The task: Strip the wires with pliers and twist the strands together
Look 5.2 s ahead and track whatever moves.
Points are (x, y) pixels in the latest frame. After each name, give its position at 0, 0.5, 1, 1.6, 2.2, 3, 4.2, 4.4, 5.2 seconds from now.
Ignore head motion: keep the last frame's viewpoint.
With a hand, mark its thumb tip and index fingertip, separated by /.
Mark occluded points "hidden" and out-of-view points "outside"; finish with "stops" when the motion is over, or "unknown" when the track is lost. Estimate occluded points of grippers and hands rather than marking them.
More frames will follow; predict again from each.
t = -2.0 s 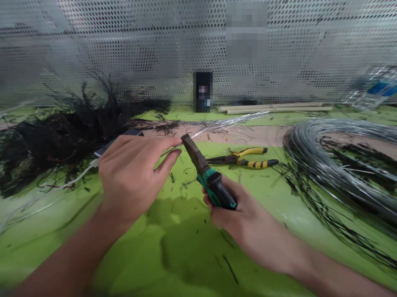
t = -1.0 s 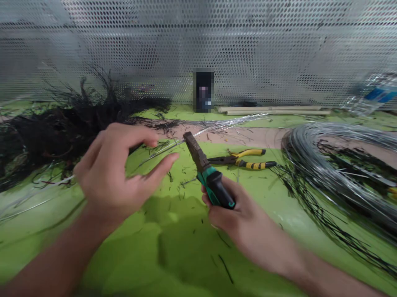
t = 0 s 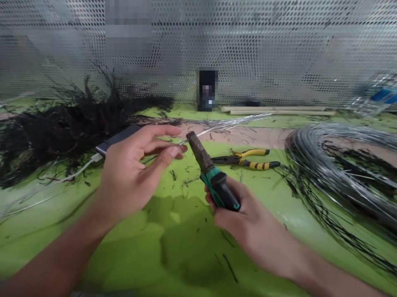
left hand: (182, 148)/(182, 133) (179, 153)/(192, 139) (185, 149)/(185, 145) (186, 137)/(179, 162) (175, 156)/(188, 147) (178, 143)/(178, 135) (182, 151)/(179, 154) (182, 151)/(180, 155) (179, 148)/(173, 131)

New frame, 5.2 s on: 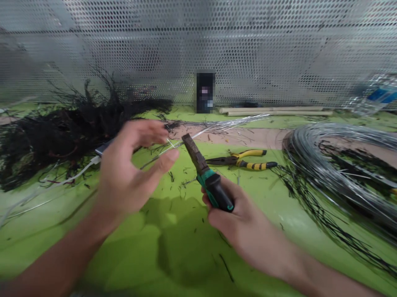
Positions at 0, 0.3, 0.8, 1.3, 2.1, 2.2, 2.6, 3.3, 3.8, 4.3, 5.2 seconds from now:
left hand: (175, 150)/(170, 134) (165, 159)/(181, 141) (173, 152)/(181, 149) (173, 147)/(170, 156) (173, 155)/(180, 154) (175, 154)/(179, 153) (177, 151)/(176, 153) (176, 148)/(174, 145) (165, 155)/(176, 146) (177, 150)/(172, 150) (170, 156)/(182, 153)

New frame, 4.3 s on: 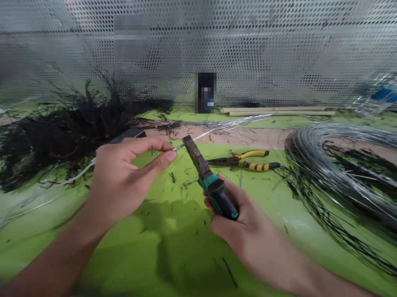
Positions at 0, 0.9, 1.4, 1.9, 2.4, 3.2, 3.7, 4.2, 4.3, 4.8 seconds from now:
green and black combination pliers: (210, 179) (210, 176) (210, 178) (210, 179) (212, 176) (234, 179) (259, 179) (257, 183) stops
silver wire loop: (179, 148) (180, 145) (180, 147) (180, 147) (182, 144) (193, 91) (258, 138) (264, 156) (263, 156) (265, 159)
left hand: (179, 151)/(173, 151) (172, 157)/(184, 154) (173, 156)/(175, 149) (174, 153)/(175, 151) (176, 153)/(176, 147) (176, 96)/(192, 124) unknown
right hand: (207, 224)/(206, 204) (208, 219)/(208, 205) (206, 222)/(205, 202) (204, 222)/(203, 198) (211, 218)/(209, 201) (226, 204)/(209, 181) (239, 189)/(228, 164) (238, 187)/(233, 151) (236, 187)/(233, 151) (241, 190)/(232, 165)

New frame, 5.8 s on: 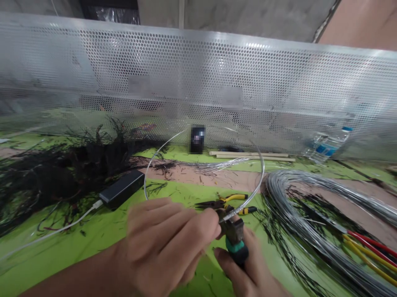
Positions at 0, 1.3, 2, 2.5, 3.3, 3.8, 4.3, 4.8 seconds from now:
green and black combination pliers: (235, 242) (234, 228) (238, 273) (268, 202) (232, 233) (228, 231) (231, 237) (235, 236)
silver wire loop: (228, 217) (226, 207) (204, 265) (198, 199) (219, 197) (218, 200) (223, 204) (229, 213)
left hand: (205, 227)/(211, 225) (207, 213)/(209, 220) (197, 238)/(209, 264) (193, 197)/(184, 205) (205, 204)/(212, 211) (207, 207)/(212, 208) (216, 211)/(216, 228) (223, 216)/(215, 247)
right hand: (225, 251)/(213, 223) (229, 241)/(222, 227) (255, 288)/(230, 284) (253, 217)/(241, 199) (225, 252)/(217, 223) (225, 253)/(214, 238) (222, 250)/(213, 230) (221, 243)/(214, 228)

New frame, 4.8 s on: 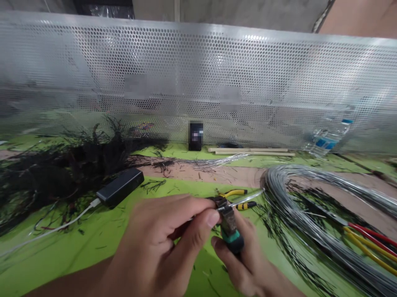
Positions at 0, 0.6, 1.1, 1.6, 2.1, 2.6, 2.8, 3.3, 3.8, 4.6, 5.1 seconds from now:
green and black combination pliers: (231, 231) (229, 232) (228, 233) (224, 228) (240, 250) (221, 259) (223, 267) (198, 238) (210, 241) stops
silver wire loop: (225, 208) (227, 209) (226, 209) (222, 204) (212, 186) (207, 181) (200, 169) (179, 170) (209, 226) (210, 243) (193, 217)
left hand: (215, 209)/(208, 242) (215, 212)/(217, 236) (215, 212)/(217, 251) (213, 205)/(221, 238) (201, 186)/(218, 192) (199, 181)/(197, 190) (196, 173)/(189, 175) (173, 171)/(183, 169) (194, 233)/(203, 231) (194, 237)/(193, 246) (179, 212)/(160, 195)
right hand: (218, 239)/(210, 223) (217, 244)/(208, 224) (215, 243)/(206, 218) (206, 236)/(204, 225) (215, 256)/(206, 230) (209, 271)/(198, 245) (213, 292)/(208, 272) (203, 253)/(202, 236) (221, 220)/(215, 220) (238, 229)/(234, 239) (220, 243)/(217, 249)

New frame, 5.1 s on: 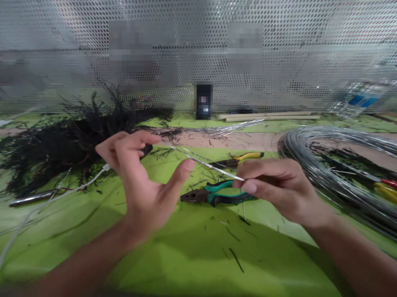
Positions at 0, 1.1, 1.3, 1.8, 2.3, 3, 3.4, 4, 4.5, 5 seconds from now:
green and black combination pliers: (215, 195) (211, 194) (211, 191) (238, 181) (229, 187) (229, 190) (229, 185) (224, 196) stops
silver wire loop: (208, 165) (175, 116) (174, 98) (195, 134) (202, 147) (205, 148) (182, 132) (161, 114) (178, 124) (161, 125)
yellow and black needle-nose pliers: (238, 162) (238, 162) (238, 162) (238, 162) (238, 162) (238, 162) (238, 162) (238, 162) (237, 158) (273, 130)
left hand: (192, 158)/(168, 141) (183, 130)/(193, 131) (186, 110)/(186, 146) (184, 143)/(186, 153) (192, 152)/(189, 171) (193, 155)/(191, 172) (172, 144)/(181, 138) (136, 114)/(149, 116) (165, 128)/(171, 130) (155, 133)/(159, 137)
right hand: (241, 185)/(237, 193) (224, 203)/(217, 177) (225, 202)/(222, 192) (233, 206)/(221, 193) (231, 209)/(230, 206) (227, 208)/(226, 201) (219, 210)/(217, 201) (246, 180)/(237, 173) (243, 164)/(245, 159) (263, 137)/(230, 155)

